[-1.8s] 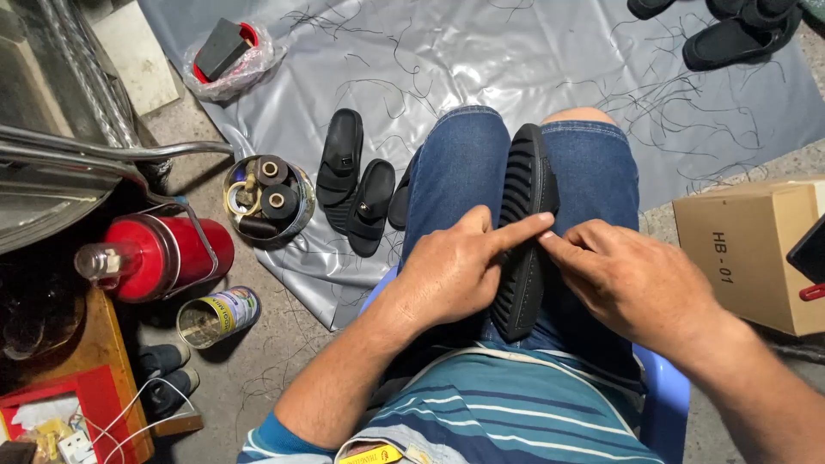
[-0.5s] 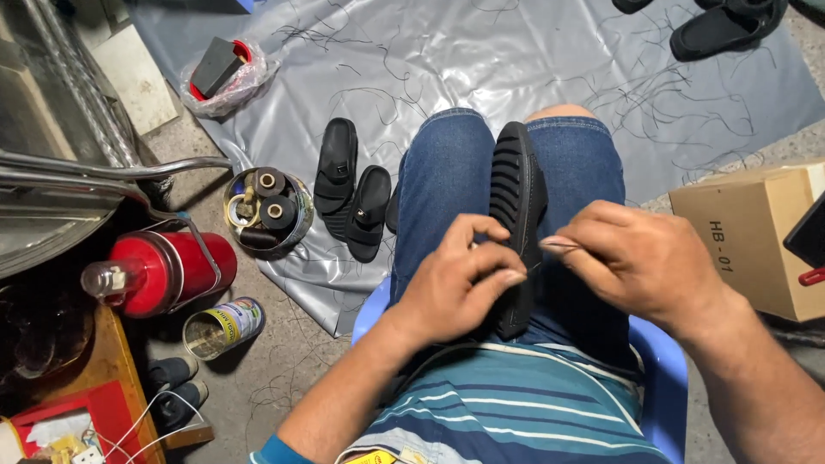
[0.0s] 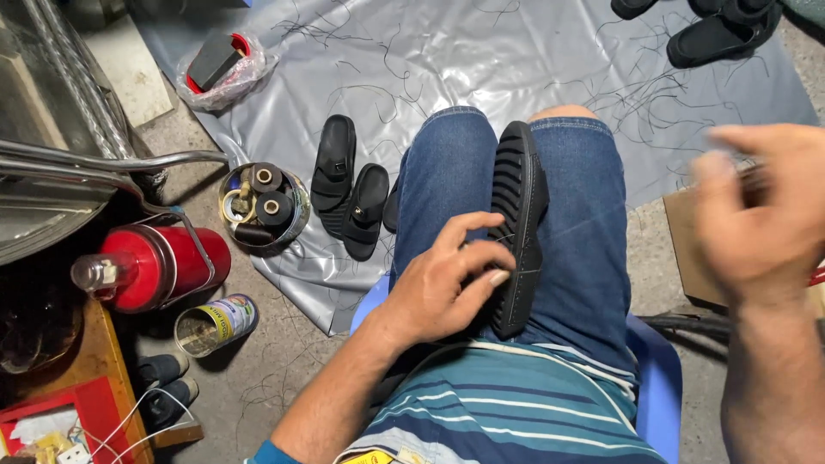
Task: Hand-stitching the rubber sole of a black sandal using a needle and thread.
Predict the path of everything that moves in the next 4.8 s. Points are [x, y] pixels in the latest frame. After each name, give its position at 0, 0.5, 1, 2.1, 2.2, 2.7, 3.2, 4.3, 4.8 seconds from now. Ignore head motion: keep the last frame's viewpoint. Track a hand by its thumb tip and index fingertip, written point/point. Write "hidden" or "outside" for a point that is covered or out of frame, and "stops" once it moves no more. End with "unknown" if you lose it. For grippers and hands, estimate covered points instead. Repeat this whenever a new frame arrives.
wooden-handled stitching awl: [748, 178] [581, 236] [593, 240] [567, 241] [564, 239] [549, 233] [550, 232] [606, 233] [567, 259]
black sewing thread: [528, 251] [491, 274] hidden hidden hidden hidden hidden [558, 233] [526, 263]
left hand: [498, 278]/[509, 266] [478, 313]/[516, 286] [439, 240]/[455, 250] [517, 261]/[513, 236] [517, 260]/[516, 239] [517, 260]/[513, 238] [471, 256]/[485, 252] [535, 242]/[542, 230] [510, 278]/[514, 270]
right hand: [711, 155]/[715, 135] [553, 231]/[550, 226] [565, 260]/[549, 214] [576, 258]/[538, 229] [571, 256]/[539, 224] [547, 235]/[538, 226] [566, 251]/[532, 228] [622, 267]/[582, 211] [546, 256]/[547, 249]

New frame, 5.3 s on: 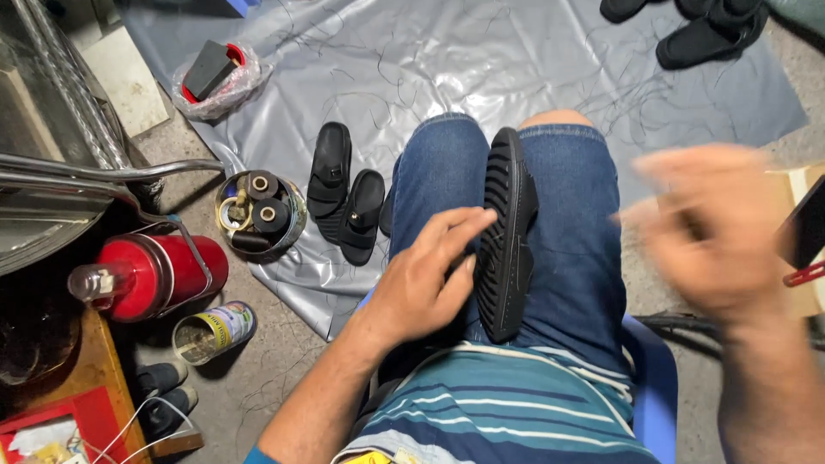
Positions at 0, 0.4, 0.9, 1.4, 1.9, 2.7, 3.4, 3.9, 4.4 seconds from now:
wooden-handled stitching awl: [566, 243] [574, 226] [582, 232] [555, 233] [553, 231] [548, 235] [544, 236] [605, 224] [593, 221]
black sewing thread: [490, 279] [459, 293] hidden hidden hidden hidden hidden [559, 227] [557, 229]
left hand: [470, 266]/[492, 221] [475, 313]/[504, 300] [464, 254]/[482, 213] [497, 271]/[488, 231] [511, 265]/[497, 235] [505, 267]/[506, 243] [483, 256]/[511, 207] [541, 263]/[542, 206] [551, 257]/[547, 224]
right hand: [579, 247]/[592, 190] [545, 231]/[542, 219] [548, 240]/[544, 229] [573, 249]/[531, 223] [572, 248]/[524, 223] [540, 242]/[532, 224] [554, 252]/[533, 229] [633, 242]/[582, 205] [622, 244]/[569, 205]

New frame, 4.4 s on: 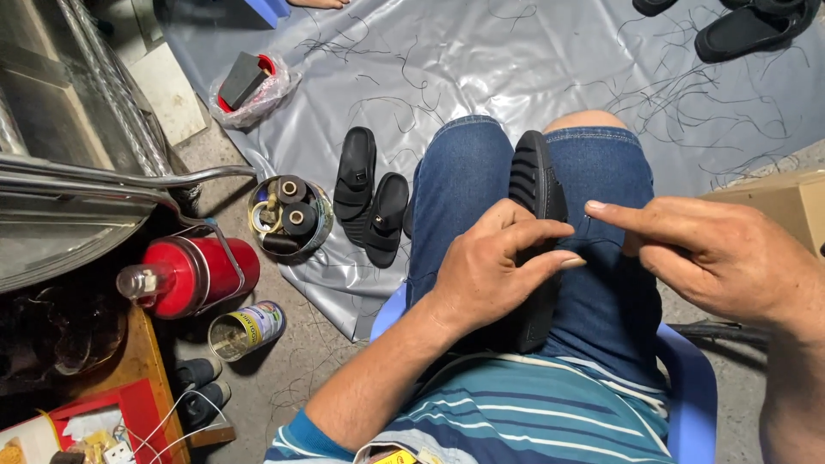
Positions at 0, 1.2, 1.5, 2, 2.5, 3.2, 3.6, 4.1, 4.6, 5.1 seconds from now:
wooden-handled stitching awl: [619, 226] [611, 235] [609, 237] [600, 241] [584, 238] [581, 243] [582, 240] [580, 244] [593, 244] [605, 244]
black sewing thread: [580, 233] [557, 267] hidden hidden hidden hidden hidden [533, 257] [555, 252] [575, 247]
left hand: [573, 262]/[569, 228] [511, 279]/[515, 243] [501, 291]/[515, 289] [502, 263]/[525, 233] [494, 244]/[489, 220] [535, 262]/[531, 241] [540, 267]/[536, 246] [513, 265]/[524, 258] [519, 256]/[561, 208] [560, 246]/[567, 239]

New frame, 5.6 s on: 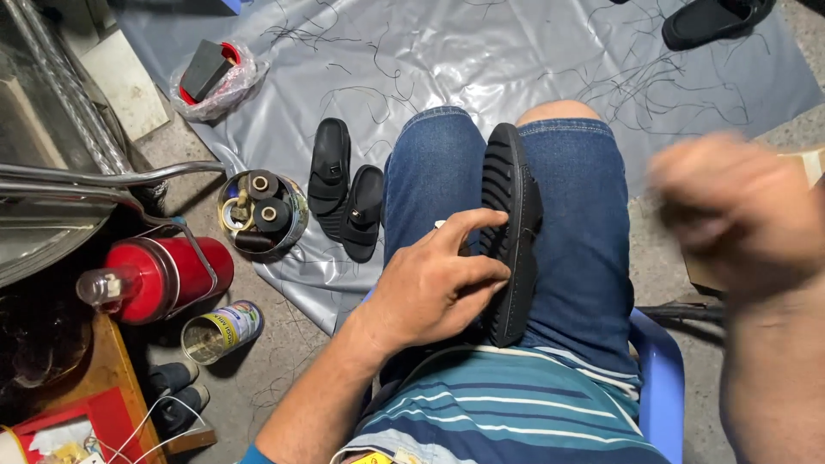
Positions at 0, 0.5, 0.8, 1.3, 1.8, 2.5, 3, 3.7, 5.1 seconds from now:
wooden-handled stitching awl: [575, 231] [576, 228] [576, 221] [576, 228] [561, 222] [547, 224] [556, 227] hidden [577, 230]
left hand: [496, 284]/[503, 274] [465, 301]/[491, 307] [499, 276]/[505, 215] [366, 187]/[366, 190] [518, 251]/[502, 222] [508, 246]/[502, 227] [454, 247]/[459, 247] [491, 237]/[529, 194] [483, 253]/[496, 232]
right hand: [665, 191]/[662, 188] [547, 231]/[543, 216] [543, 218]/[538, 208] [599, 242]/[551, 214] [583, 230]/[531, 210] [560, 225]/[527, 211] [551, 230]/[535, 213] [627, 249]/[565, 204] [558, 241]/[548, 210]

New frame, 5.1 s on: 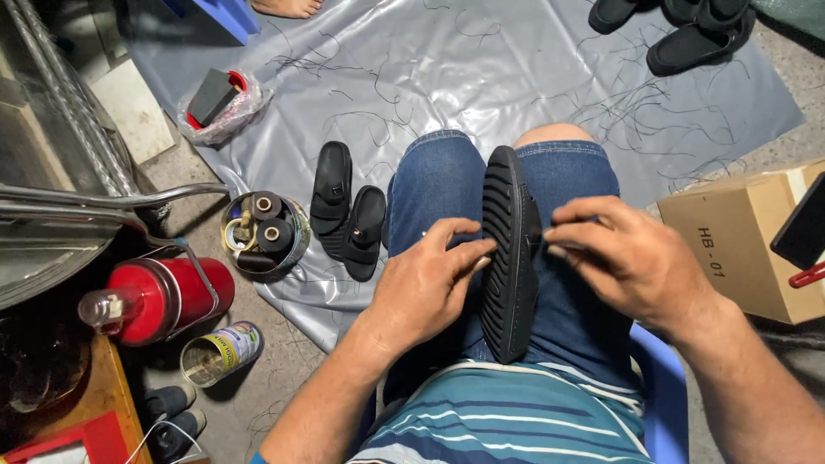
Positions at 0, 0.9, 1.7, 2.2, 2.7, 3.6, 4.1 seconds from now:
black sandal with ribbed sole: [509, 254] [510, 248] [492, 240] [494, 241] [493, 240] [496, 234] [500, 236]
wooden-handled stitching awl: [576, 245] [566, 267] [589, 231] [537, 243] [535, 244] [540, 243] [542, 243]
left hand: [486, 268]/[498, 247] [530, 304]/[506, 219] [332, 236]/[342, 248] [495, 269]/[479, 248] [492, 266]/[480, 248] [450, 270]/[458, 258] [475, 246]/[470, 222]
right hand: [558, 255]/[548, 226] [534, 258]/[536, 248] [585, 257]/[562, 208] [560, 255]/[512, 234] [555, 257]/[510, 233] [538, 251]/[520, 234] [552, 252]/[520, 232]

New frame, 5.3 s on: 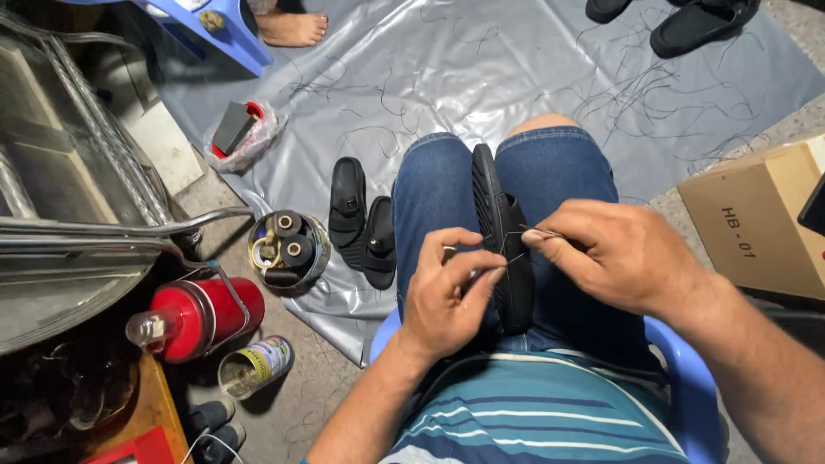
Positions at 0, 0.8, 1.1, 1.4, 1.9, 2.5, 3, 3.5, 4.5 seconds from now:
black sandal with ribbed sole: [501, 238] [503, 235] [500, 237] [505, 235] [503, 233] [503, 234] [508, 234] [508, 232] [543, 217]
wooden-handled stitching awl: [562, 238] [574, 233] [556, 219] [561, 216] [548, 222] [545, 223] [552, 227] [560, 227] [605, 268]
left hand: [495, 267]/[497, 257] [469, 270]/[478, 258] [490, 295]/[479, 235] [470, 263]/[493, 219] [468, 250]/[447, 206] [500, 256]/[483, 232] [504, 255]/[496, 235] [517, 256]/[507, 231] unknown
right hand: [530, 248]/[534, 249] [540, 245]/[537, 231] [520, 221]/[518, 212] [525, 222]/[526, 213] [566, 236]/[515, 218] [564, 231]/[511, 216] [554, 242]/[521, 217] [536, 225]/[529, 214] [703, 309]/[723, 295]

